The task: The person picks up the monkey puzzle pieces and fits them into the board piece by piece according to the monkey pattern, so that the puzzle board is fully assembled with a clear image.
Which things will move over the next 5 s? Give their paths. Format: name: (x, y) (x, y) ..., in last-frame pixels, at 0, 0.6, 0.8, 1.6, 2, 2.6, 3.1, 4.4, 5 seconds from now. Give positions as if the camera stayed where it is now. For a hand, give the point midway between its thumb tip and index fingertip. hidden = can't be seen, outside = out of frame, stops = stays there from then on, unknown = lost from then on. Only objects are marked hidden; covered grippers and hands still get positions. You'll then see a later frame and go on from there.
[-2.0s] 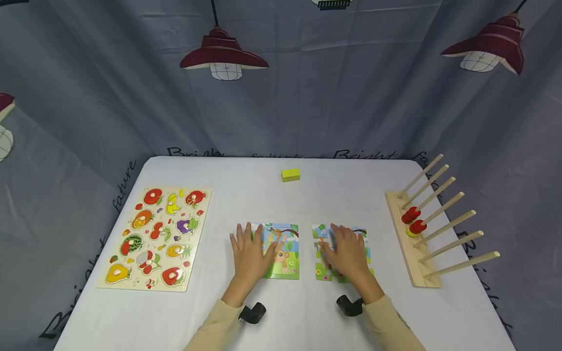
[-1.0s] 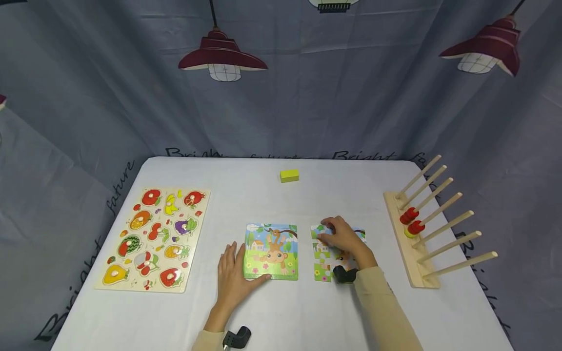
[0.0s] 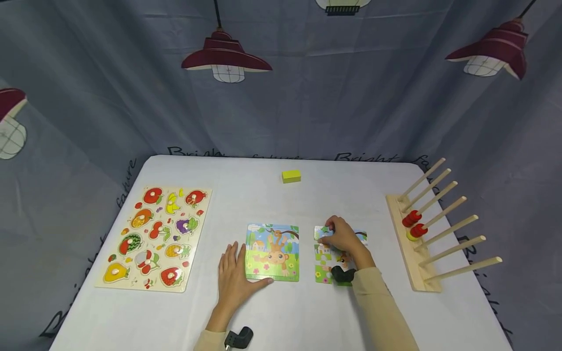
sky and cloud corner puzzle piece: (322, 233) (317, 234) (310, 233) (269, 233) (259, 233) stops
right hand: (328, 234) (325, 230) (318, 230) (278, 232) (269, 231) (267, 231) (267, 230) (262, 252) (278, 238)

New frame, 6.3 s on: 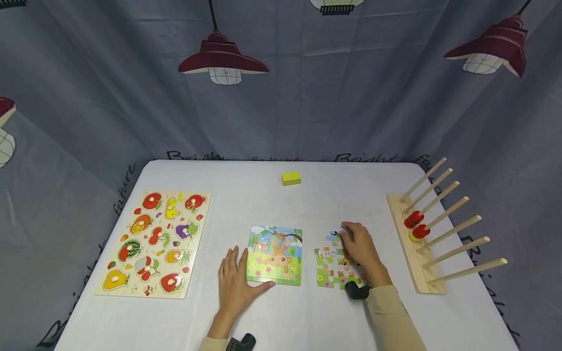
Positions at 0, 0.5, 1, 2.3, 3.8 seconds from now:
sky and monkey tail puzzle piece: (336, 237) (337, 236) (337, 236) (332, 228) (274, 233)
right hand: (347, 228) (341, 235) (342, 233) (343, 226) (283, 232)

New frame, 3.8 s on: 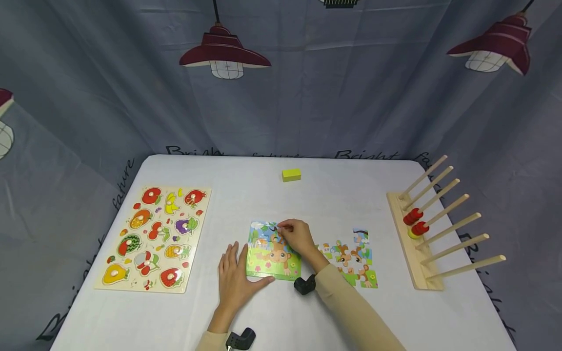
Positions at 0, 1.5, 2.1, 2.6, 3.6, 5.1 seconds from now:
right hand: (283, 228) (276, 245) (274, 248) (274, 249) (279, 240) (373, 232)

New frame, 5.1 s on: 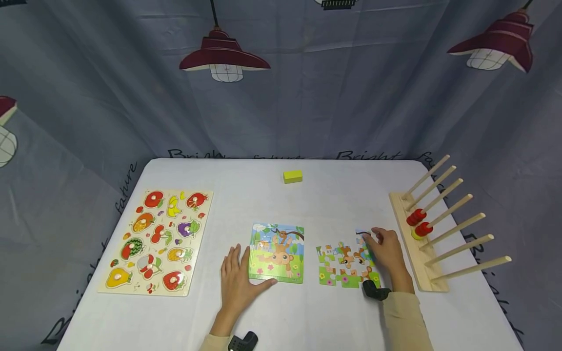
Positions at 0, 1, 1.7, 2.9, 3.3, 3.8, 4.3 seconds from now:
tree branch corner puzzle piece: (364, 238) (364, 237) (358, 235) (295, 234) stops
right hand: (376, 233) (372, 236) (367, 231) (302, 234) stops

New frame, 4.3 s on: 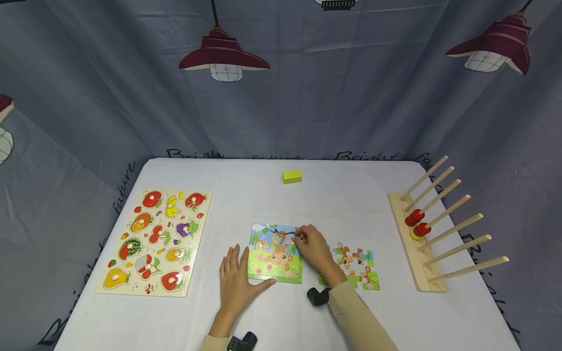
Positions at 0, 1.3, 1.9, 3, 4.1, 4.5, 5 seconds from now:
right hand: (299, 238) (286, 251) (327, 241) (336, 254) stops

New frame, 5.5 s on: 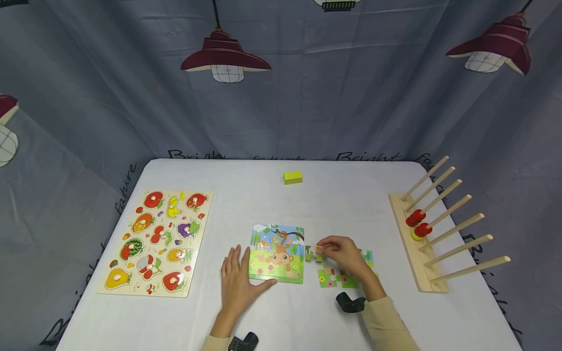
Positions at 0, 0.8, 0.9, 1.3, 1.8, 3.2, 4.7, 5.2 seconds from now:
green and orange edge puzzle piece: (314, 252) (270, 249) (264, 249) stops
right hand: (322, 251) (277, 248) (273, 247) (270, 244) (269, 245) (256, 268) (262, 264) (315, 248)

